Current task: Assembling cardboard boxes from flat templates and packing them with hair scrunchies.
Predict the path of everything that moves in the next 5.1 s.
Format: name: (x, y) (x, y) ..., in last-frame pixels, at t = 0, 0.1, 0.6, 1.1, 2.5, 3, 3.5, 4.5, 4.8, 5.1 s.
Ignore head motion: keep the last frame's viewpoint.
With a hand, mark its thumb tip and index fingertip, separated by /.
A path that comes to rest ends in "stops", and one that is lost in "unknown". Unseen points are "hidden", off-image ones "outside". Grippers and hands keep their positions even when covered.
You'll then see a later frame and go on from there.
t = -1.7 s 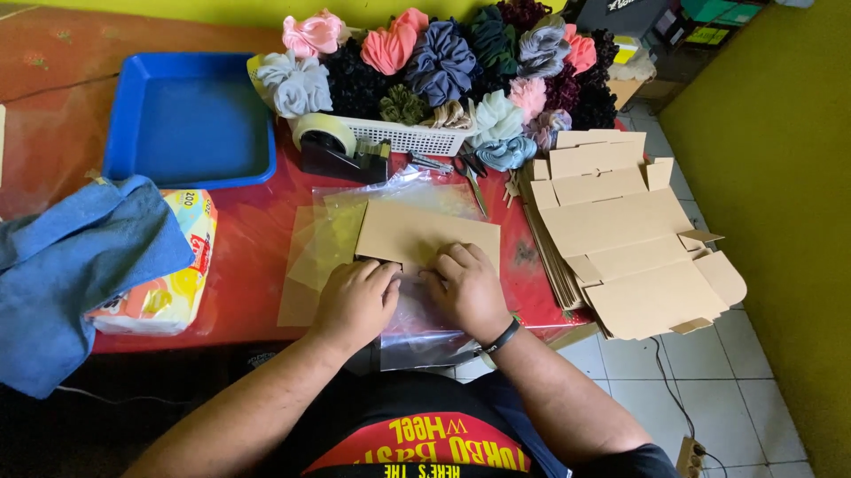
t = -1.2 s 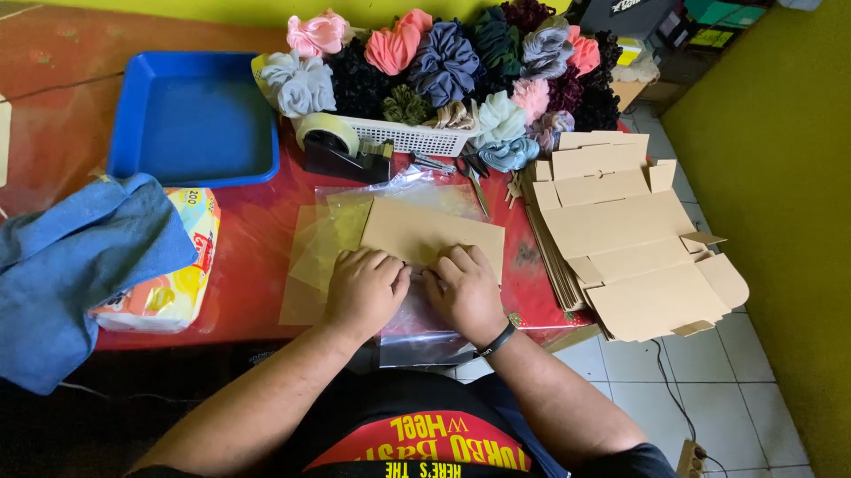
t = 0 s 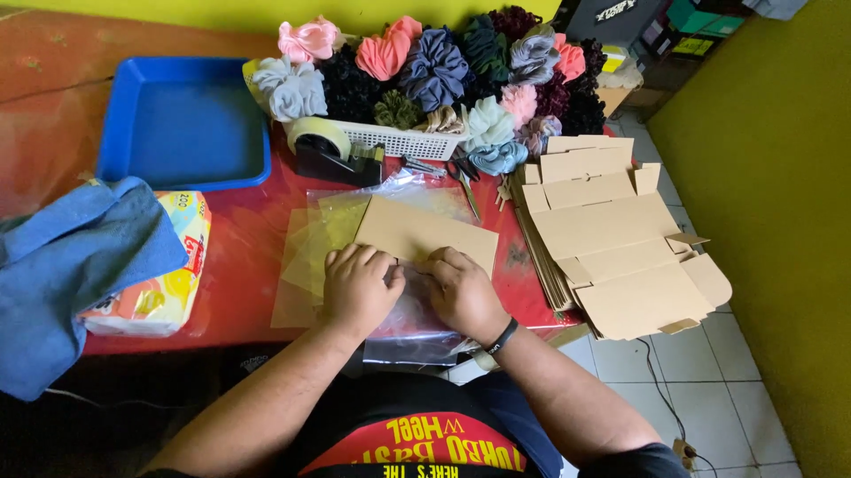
brown cardboard box: (424, 243) (425, 244) (420, 239) (421, 240) (422, 284) (418, 301) (433, 303) (431, 323) stops
left hand: (395, 269)/(391, 265) (394, 272)/(391, 267) (382, 270)/(379, 258) (375, 257)/(365, 241) (355, 286)/(352, 240) (411, 255)/(408, 204) (428, 252)/(395, 208) (425, 294)/(391, 230) (426, 290)/(396, 229) (435, 346)/(439, 328)
right hand: (426, 278)/(424, 272) (425, 276)/(426, 273) (414, 260)/(405, 260) (433, 272)/(422, 259) (485, 315)/(446, 257) (439, 315)/(396, 302) (445, 267)/(443, 225) (433, 275)/(437, 230) (430, 271)/(433, 229) (428, 270)/(430, 228)

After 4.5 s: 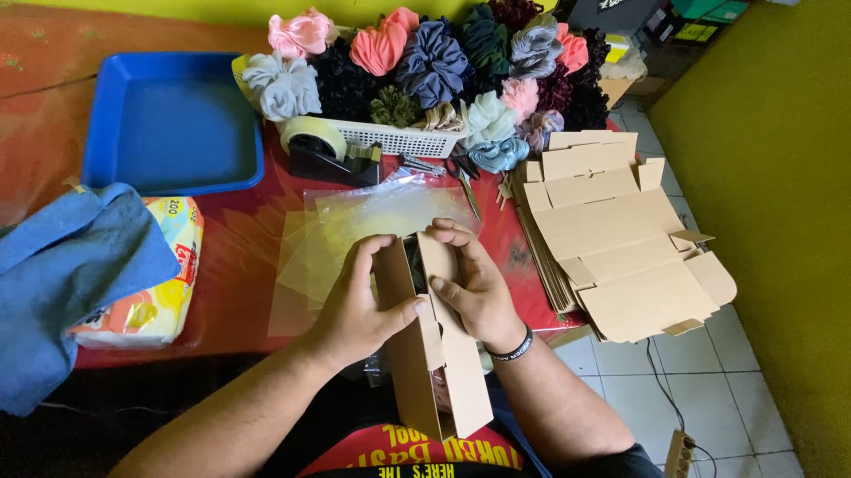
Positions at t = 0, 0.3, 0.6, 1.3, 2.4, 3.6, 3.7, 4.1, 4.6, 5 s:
brown cardboard box: (431, 332) (430, 331) (430, 331) (429, 334) (429, 332) (429, 339) (429, 342) (427, 347) (429, 351) (439, 345)
left hand: (425, 303)/(389, 236) (425, 299)/(393, 236) (436, 359)/(440, 339) (433, 363)/(422, 336) (430, 351)/(427, 326) (436, 363)/(420, 328) (434, 364)/(414, 312) (415, 340)/(399, 229) (428, 344)/(374, 239) (441, 373)/(391, 264)
right hand: (433, 282)/(436, 236) (429, 278)/(432, 235) (428, 276)/(429, 233) (421, 282)/(422, 245) (430, 278)/(428, 246) (423, 279)/(416, 252) (421, 282)/(414, 252) (424, 293)/(415, 254) (438, 294)/(434, 259) (457, 286)/(454, 262)

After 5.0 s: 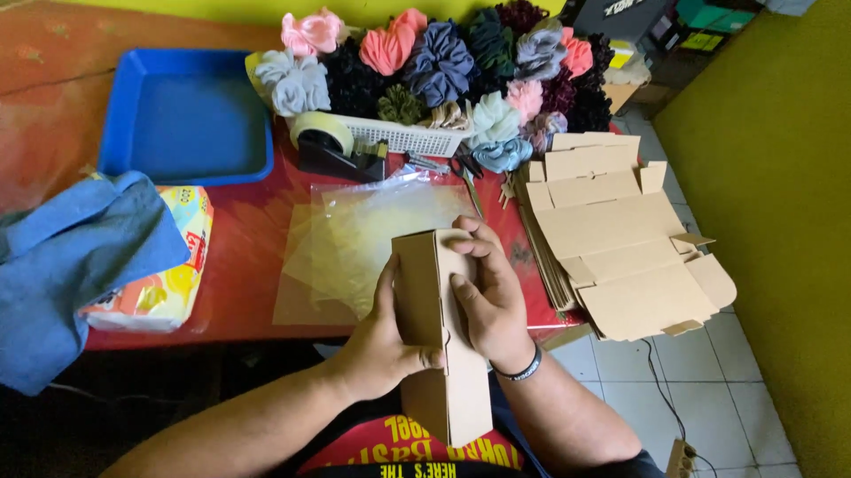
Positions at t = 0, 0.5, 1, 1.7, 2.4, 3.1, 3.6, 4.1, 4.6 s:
brown cardboard box: (439, 332) (406, 303) (423, 270) (410, 237) (415, 237) (507, 225) (399, 269) (419, 281) (409, 211)
left hand: (440, 357)/(393, 255) (412, 316)/(344, 240) (338, 239)/(340, 213) (337, 236)/(356, 238) (356, 314)/(411, 203) (275, 186)/(351, 173) (290, 164)/(381, 145) (259, 175)/(342, 162) (311, 191)/(394, 173)
right hand: (458, 274)/(454, 252) (419, 375)/(458, 266) (513, 297)/(505, 239) (514, 281)/(515, 206) (477, 273)/(449, 272) (536, 310)/(502, 256) (464, 314)/(430, 292) (502, 277)/(481, 257) (425, 296)/(438, 267)

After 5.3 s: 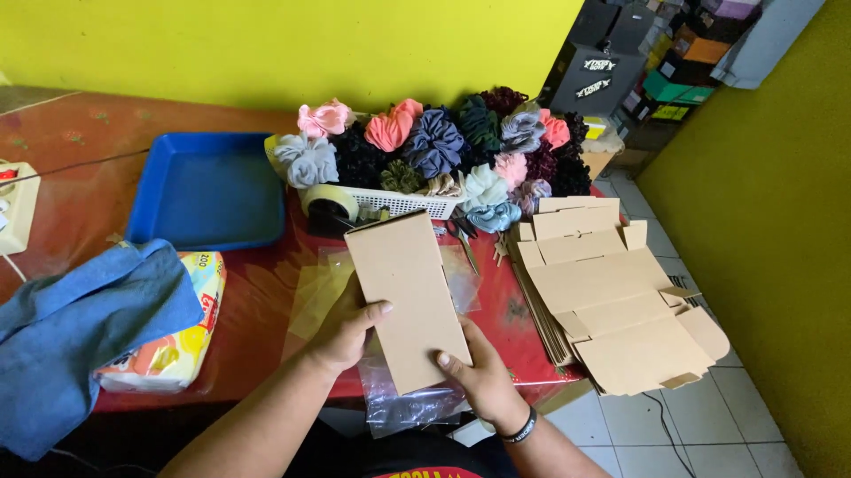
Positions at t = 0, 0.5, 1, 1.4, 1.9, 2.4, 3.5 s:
brown cardboard box: (408, 300) (407, 316) (417, 314) (418, 292) (414, 359) (434, 323) (421, 282)
left hand: (383, 302)/(393, 262) (305, 253)/(371, 239) (303, 245)/(382, 230) (307, 242)/(371, 233) (402, 316)/(422, 275) (343, 259)/(423, 263) (415, 324)/(403, 264)
right hand: (441, 353)/(440, 318) (443, 357)/(437, 342) (461, 369)/(456, 334) (443, 369)/(435, 359) (445, 343)/(427, 315) (495, 291)/(487, 286) (436, 342)/(461, 286)

